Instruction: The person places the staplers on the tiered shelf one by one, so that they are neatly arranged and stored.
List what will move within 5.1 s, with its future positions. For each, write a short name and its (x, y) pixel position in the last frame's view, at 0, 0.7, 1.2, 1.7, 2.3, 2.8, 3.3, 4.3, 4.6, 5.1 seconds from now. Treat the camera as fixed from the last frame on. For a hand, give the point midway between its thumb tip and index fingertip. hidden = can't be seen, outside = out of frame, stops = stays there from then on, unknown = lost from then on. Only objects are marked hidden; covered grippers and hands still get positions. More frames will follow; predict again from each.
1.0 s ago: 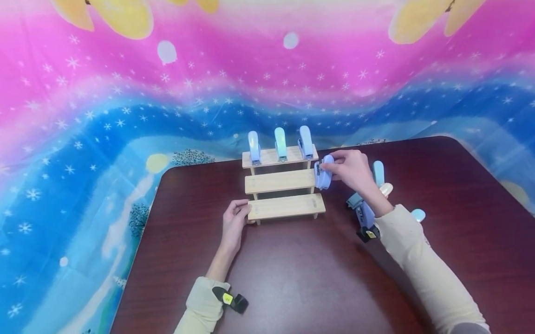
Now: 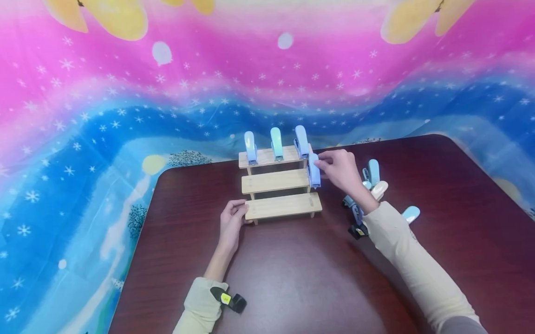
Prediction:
cream stapler: (378, 190) (378, 190) (378, 190) (378, 190) (380, 197) (382, 200) (385, 195) (387, 183) (386, 175) (373, 164)
right hand: (319, 159) (352, 150) (379, 164) (391, 177) (383, 189) (384, 197) (389, 195) (393, 178) (392, 169) (378, 156)

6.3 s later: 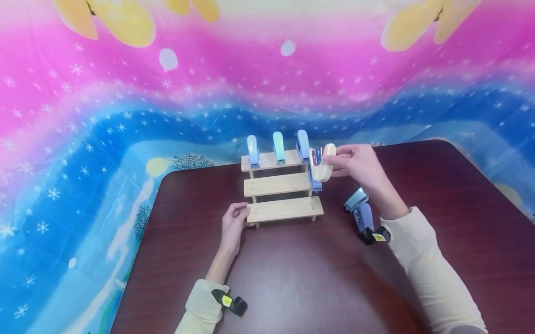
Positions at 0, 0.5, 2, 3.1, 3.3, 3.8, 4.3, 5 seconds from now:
cream stapler: (323, 163) (301, 174) (287, 178) stops
right hand: (327, 157) (303, 169) (288, 177) (314, 155) (337, 151) (361, 177) (368, 199) (368, 216)

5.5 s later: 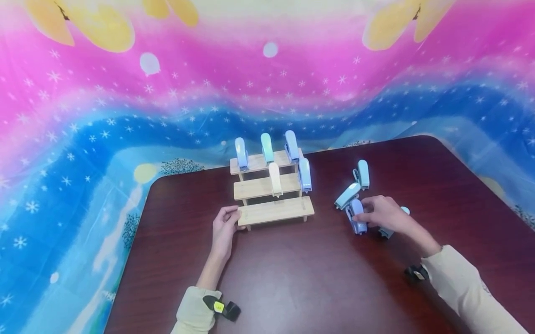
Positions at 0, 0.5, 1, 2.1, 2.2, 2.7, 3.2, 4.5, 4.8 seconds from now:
lavender stapler: (356, 216) (367, 207) (372, 196) (354, 164) (349, 161) (329, 155) (309, 156) (261, 174) (256, 178)
right hand: (360, 214) (370, 204) (375, 192) (361, 160) (356, 157) (336, 151) (315, 153) (265, 173) (260, 180)

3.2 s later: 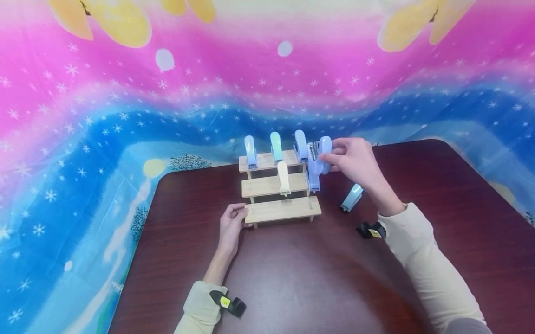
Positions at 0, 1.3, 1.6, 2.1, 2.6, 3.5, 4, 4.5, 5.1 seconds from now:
lavender stapler: (320, 156) (271, 172) (266, 176) (263, 181) (261, 183) stops
right hand: (324, 153) (275, 172) (270, 178) (268, 184) (264, 185) (260, 183) (279, 170) (340, 162) (370, 170)

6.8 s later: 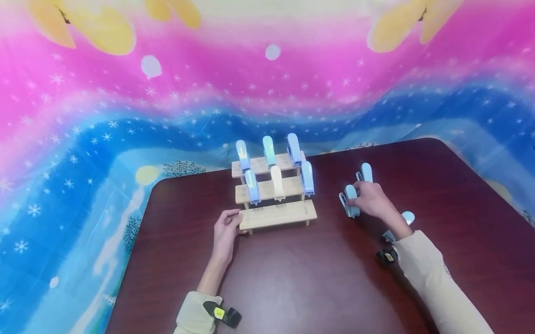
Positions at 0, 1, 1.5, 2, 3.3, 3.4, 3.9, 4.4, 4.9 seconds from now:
light teal stapler: (350, 201) (331, 207) (320, 213) (313, 214) (299, 208) stops
right hand: (352, 197) (334, 200) (324, 206) (315, 212) (304, 207) (303, 206) (322, 186) (360, 160) (373, 159)

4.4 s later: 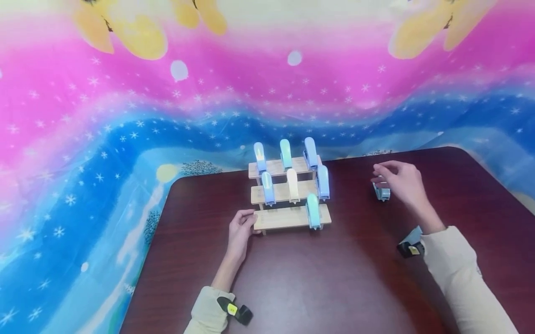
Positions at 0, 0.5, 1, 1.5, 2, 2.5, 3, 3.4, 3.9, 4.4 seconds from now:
light teal stapler: (382, 189) (382, 189) (382, 189) (382, 186) (381, 187) (380, 187) (378, 184) (376, 186) (361, 190) (342, 196)
right hand: (377, 165) (391, 165) (392, 168) (388, 176) (386, 180) (384, 182) (384, 177) (381, 180) (367, 182) (349, 188)

